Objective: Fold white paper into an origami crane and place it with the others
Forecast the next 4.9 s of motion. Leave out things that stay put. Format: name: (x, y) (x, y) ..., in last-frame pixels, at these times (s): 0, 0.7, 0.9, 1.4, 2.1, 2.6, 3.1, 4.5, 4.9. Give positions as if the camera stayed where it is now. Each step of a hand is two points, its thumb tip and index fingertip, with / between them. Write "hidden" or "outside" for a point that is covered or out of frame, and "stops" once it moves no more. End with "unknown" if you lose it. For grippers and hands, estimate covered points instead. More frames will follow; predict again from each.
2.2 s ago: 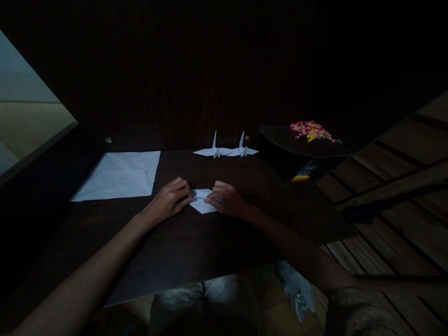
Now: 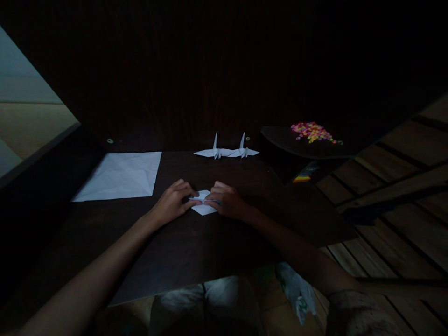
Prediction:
left hand: (200, 203)/(198, 198) (202, 201)/(196, 202) (203, 202)/(201, 203) (201, 201)/(200, 201) (198, 192)/(199, 194) (199, 199)/(200, 197) (198, 192)/(200, 195) (202, 199)/(201, 191) (202, 198)/(202, 188)
right hand: (205, 204)/(206, 204) (205, 203)/(210, 203) (205, 203)/(210, 206) (207, 201)/(209, 202) (205, 211)/(203, 199) (204, 205)/(206, 205) (207, 198)/(205, 181) (214, 195)/(214, 189) (215, 193)/(218, 186)

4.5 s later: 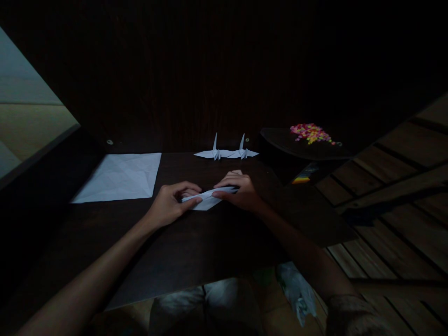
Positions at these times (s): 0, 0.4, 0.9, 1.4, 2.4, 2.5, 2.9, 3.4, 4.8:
partly folded white origami paper: (207, 199) (208, 198) (210, 203) (210, 207) (220, 205) (220, 206) (220, 205) (216, 190) (221, 187)
left hand: (202, 200)/(201, 193) (202, 199)/(202, 189) (207, 204)/(209, 202) (209, 206)/(209, 206) (213, 206)/(213, 210) (214, 207)/(214, 213) (216, 208)/(214, 217) (208, 197)/(208, 186) (202, 195)/(199, 189)
right hand: (213, 196)/(214, 190) (215, 194)/(217, 187) (213, 201)/(216, 185) (212, 203)/(219, 187) (216, 186)/(216, 189) (215, 187)/(215, 189) (212, 188)/(213, 191) (216, 181)/(215, 181) (222, 184)/(225, 182)

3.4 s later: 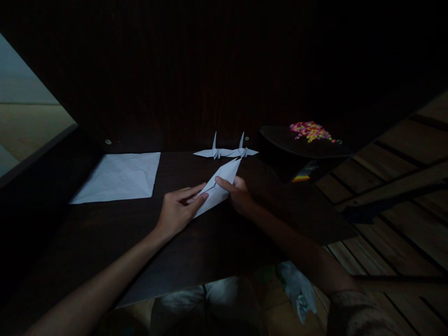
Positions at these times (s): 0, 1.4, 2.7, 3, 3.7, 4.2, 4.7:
partly folded white origami paper: (216, 189) (221, 186) (219, 192) (219, 192) (221, 190) (221, 194) (222, 199)
left hand: (208, 197)/(207, 186) (202, 195)/(199, 188) (207, 206)/(212, 204) (206, 206)/(212, 203) (205, 202)/(209, 201) (209, 197)/(209, 203) (213, 206)/(212, 211)
right hand: (216, 180)/(215, 180) (222, 183)/(225, 181) (226, 191)/(223, 190) (223, 189)/(221, 189) (219, 179)/(221, 182) (217, 184)/(219, 185) (215, 192)/(216, 191)

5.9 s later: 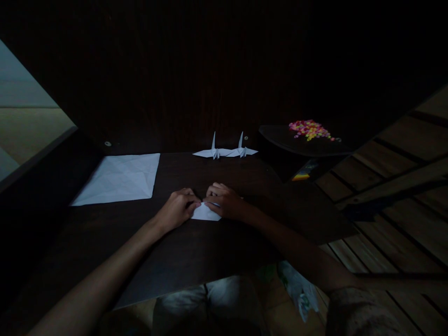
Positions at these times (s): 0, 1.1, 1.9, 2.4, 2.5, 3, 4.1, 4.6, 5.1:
partly folded white origami paper: (208, 210) (206, 211) (207, 211) (208, 197) (207, 197) (206, 196) (206, 195) (207, 197) (207, 190)
left hand: (200, 203)/(203, 206) (196, 208)/(200, 212) (204, 207)/(204, 204) (199, 199)/(203, 197) (198, 199)/(203, 197) (200, 200)/(200, 195) (201, 201)/(204, 196) (204, 204)/(208, 201) (196, 198)/(202, 195)
right hand: (206, 205)/(205, 205) (209, 214)/(207, 210) (209, 204)/(210, 202) (207, 194)/(211, 194) (207, 193)/(212, 195) (208, 193)/(212, 194) (211, 194)/(212, 197) (214, 197)/(209, 201) (215, 190)/(215, 189)

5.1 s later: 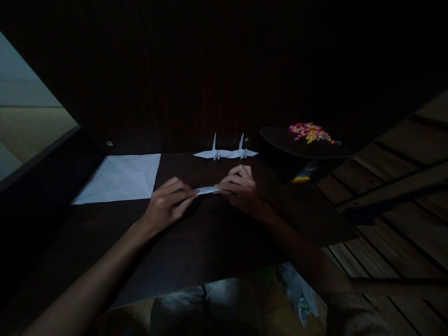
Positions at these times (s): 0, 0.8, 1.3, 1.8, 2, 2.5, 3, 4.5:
partly folded white origami paper: (206, 190) (205, 191) (205, 191) (206, 192) (207, 192) (200, 188) (204, 190) (196, 191)
left hand: (195, 199)/(201, 195) (190, 199)/(200, 194) (195, 200)/(202, 191) (196, 201)/(203, 193) (198, 201)/(205, 192) (195, 187)/(193, 184) (201, 192)/(186, 179) (200, 193)/(195, 186)
right hand: (215, 191)/(215, 190) (211, 194)/(214, 190) (212, 191)/(213, 192) (213, 191)/(212, 187) (212, 191)/(212, 189) (213, 192)/(218, 169) (210, 190)/(214, 184) (209, 194)/(208, 192)

